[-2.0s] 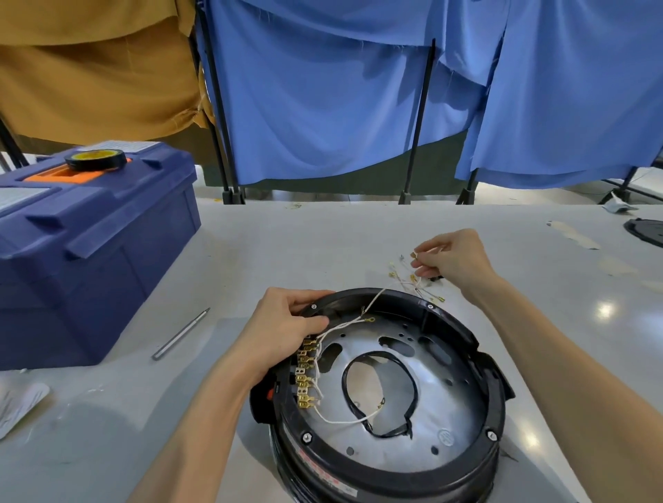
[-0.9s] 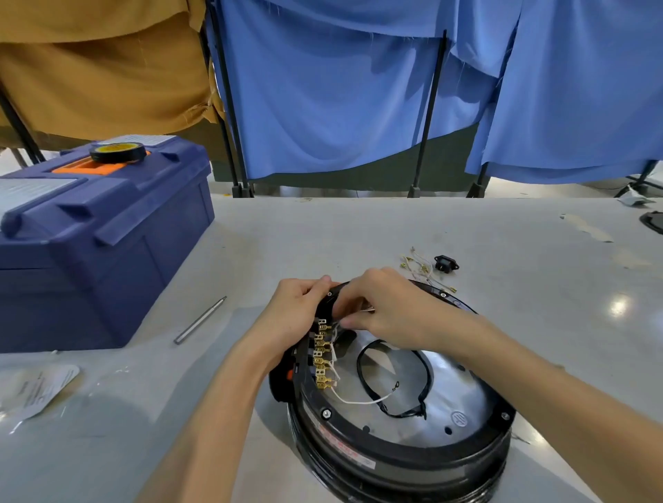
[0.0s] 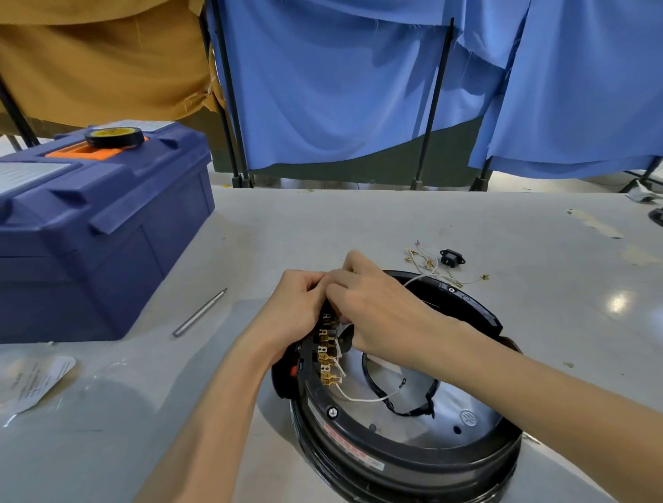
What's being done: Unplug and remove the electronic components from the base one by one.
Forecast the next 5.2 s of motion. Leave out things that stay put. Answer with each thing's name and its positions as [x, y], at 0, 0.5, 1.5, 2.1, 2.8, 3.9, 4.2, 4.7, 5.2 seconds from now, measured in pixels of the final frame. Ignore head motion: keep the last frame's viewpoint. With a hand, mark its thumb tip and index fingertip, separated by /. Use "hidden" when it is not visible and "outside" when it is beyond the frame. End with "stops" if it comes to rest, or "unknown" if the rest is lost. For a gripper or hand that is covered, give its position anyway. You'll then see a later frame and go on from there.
round black appliance base: [404, 388] [404, 389] [404, 389] [404, 389] [402, 388] [404, 390] [403, 390] [406, 383] [404, 372]
short white wire with brass terminals: [338, 344] [338, 344] [338, 344] [338, 347] [340, 363] [431, 320] [442, 314] [436, 233] [451, 204]
long white wire with brass terminals: [425, 275] [443, 288] [454, 300] [456, 316] [452, 306] [458, 314] [460, 312] [429, 283] [429, 283]
left hand: [334, 275]/[347, 306] [346, 287]/[354, 281] [348, 282]/[355, 281] [346, 298]/[355, 282] [335, 302]/[354, 280] [348, 294]/[355, 278] [350, 292]/[358, 278] stops
right hand: [349, 312]/[340, 310] [355, 312]/[347, 317] [338, 336]/[331, 333] [357, 332]/[359, 337] [338, 361]/[328, 358] [338, 386]/[343, 379] [354, 367]/[359, 370] [423, 200]/[439, 199] [452, 156]/[457, 165]

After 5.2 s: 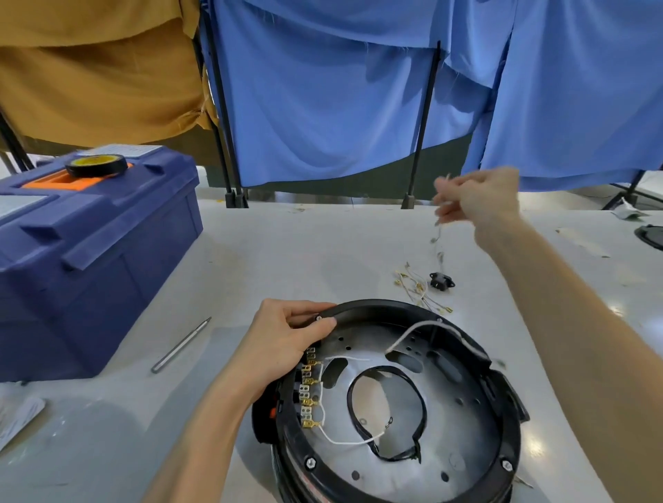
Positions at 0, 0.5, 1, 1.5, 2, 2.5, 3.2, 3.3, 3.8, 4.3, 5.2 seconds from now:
round black appliance base: [392, 410] [394, 409] [390, 420] [391, 425] stops
short white wire with brass terminals: [438, 230] [408, 275] [402, 278] stops
right hand: [438, 183]/[443, 192] [415, 236]/[415, 236] [322, 363]/[332, 364] [343, 347]/[335, 352] [342, 347]/[339, 346] [319, 377]/[328, 375] [322, 377]/[332, 368] [321, 377]/[333, 369] [323, 379]/[336, 376] [319, 375]/[330, 386] [330, 368]/[322, 368]

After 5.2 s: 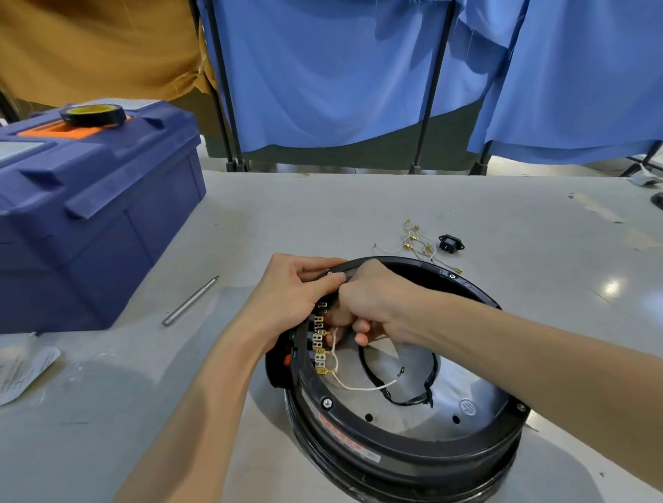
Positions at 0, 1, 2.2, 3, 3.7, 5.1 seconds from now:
left hand: [342, 275]/[350, 261] [343, 276]/[354, 262] [345, 276]/[352, 261] [329, 295]/[352, 264] stops
right hand: [340, 321]/[332, 320] [340, 320]/[351, 333] [333, 332]/[332, 336] [346, 340]/[356, 357] [338, 348]/[337, 349] [334, 369]/[337, 377]

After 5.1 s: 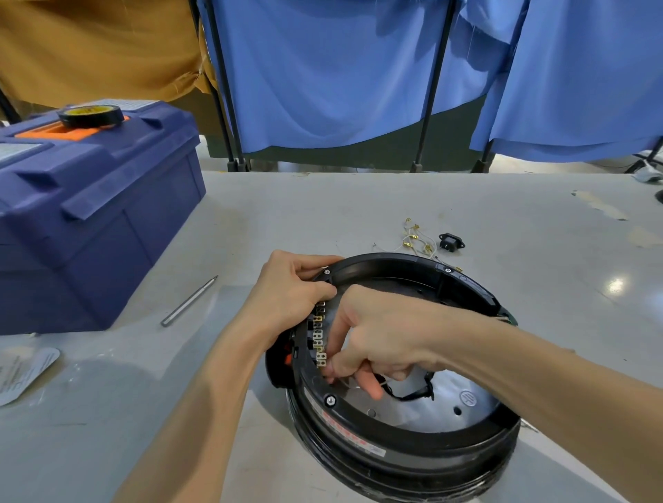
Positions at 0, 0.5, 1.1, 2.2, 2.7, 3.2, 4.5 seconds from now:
round black appliance base: [400, 373] [405, 373] [389, 383] [391, 354] [390, 355] [390, 357] [394, 361]
long white wire with brass terminals: hidden [479, 324] [447, 270] [446, 260] [447, 260] [440, 254] [440, 254]
white jumper wire chain with brass terminals: [350, 384] [356, 380] hidden [389, 269] [387, 272] [382, 264] hidden
left hand: [330, 296]/[349, 263] [331, 296]/[351, 262] [329, 306]/[356, 272] [323, 300]/[345, 264] [325, 301]/[345, 265] [326, 301]/[346, 264] [307, 235]/[330, 253]
right hand: [332, 369]/[334, 378] [341, 368]/[341, 379] [337, 366]/[349, 377] [401, 233]/[400, 225] [413, 236]/[414, 232] [401, 257]/[399, 258] [359, 266]/[357, 262]

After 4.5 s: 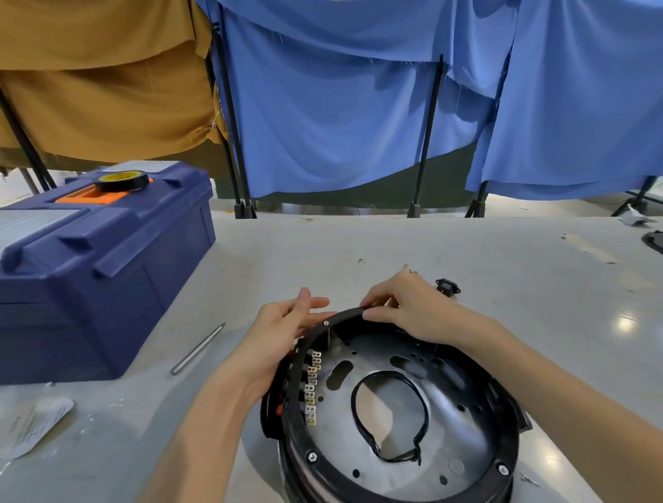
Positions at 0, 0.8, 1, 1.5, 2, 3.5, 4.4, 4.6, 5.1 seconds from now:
round black appliance base: [394, 411] [416, 424] [415, 424] [415, 429] [415, 434] [412, 427] stops
black and red rocker switch: [315, 358] [327, 362] [327, 361] [328, 362] [328, 360] [329, 355] stops
left hand: [310, 288]/[332, 303] [307, 360]/[317, 357] [306, 359]/[313, 366] [307, 351]/[317, 356] [304, 349]/[321, 357] [302, 350]/[315, 357] stops
right hand: [359, 316]/[357, 311] [328, 361]/[320, 338] [328, 362]/[340, 328] [333, 359]/[355, 375] [342, 356]/[355, 367] [349, 359]/[354, 325] [329, 353]/[318, 334] [334, 352]/[321, 335] [339, 357]/[318, 341]

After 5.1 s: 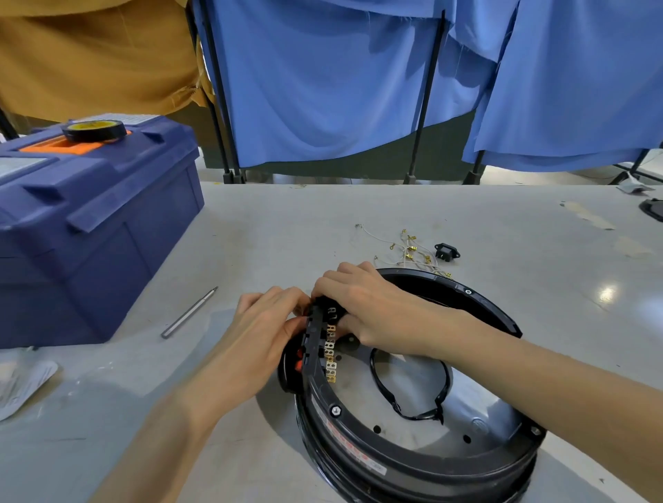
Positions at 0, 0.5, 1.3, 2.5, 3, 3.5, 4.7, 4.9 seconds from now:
round black appliance base: [414, 386] [415, 383] [413, 379] [422, 368] [419, 371] [412, 380] [408, 383] [409, 384]
black and red rocker switch: [329, 312] [343, 304] [338, 306] [449, 242] [462, 268] stops
left hand: [303, 310]/[314, 313] [303, 308]/[316, 312] [309, 304]/[321, 305] [328, 284]/[341, 287] [321, 285]/[333, 290] [300, 335]/[310, 326] [302, 314]/[319, 317] [303, 313]/[317, 316]
right hand: [338, 318]/[316, 302] [329, 318]/[331, 322] [342, 319]/[346, 328] [449, 223]/[453, 229] [465, 222]/[468, 236] [341, 330]/[345, 329] [330, 323]/[333, 335] [334, 326]/[331, 333]

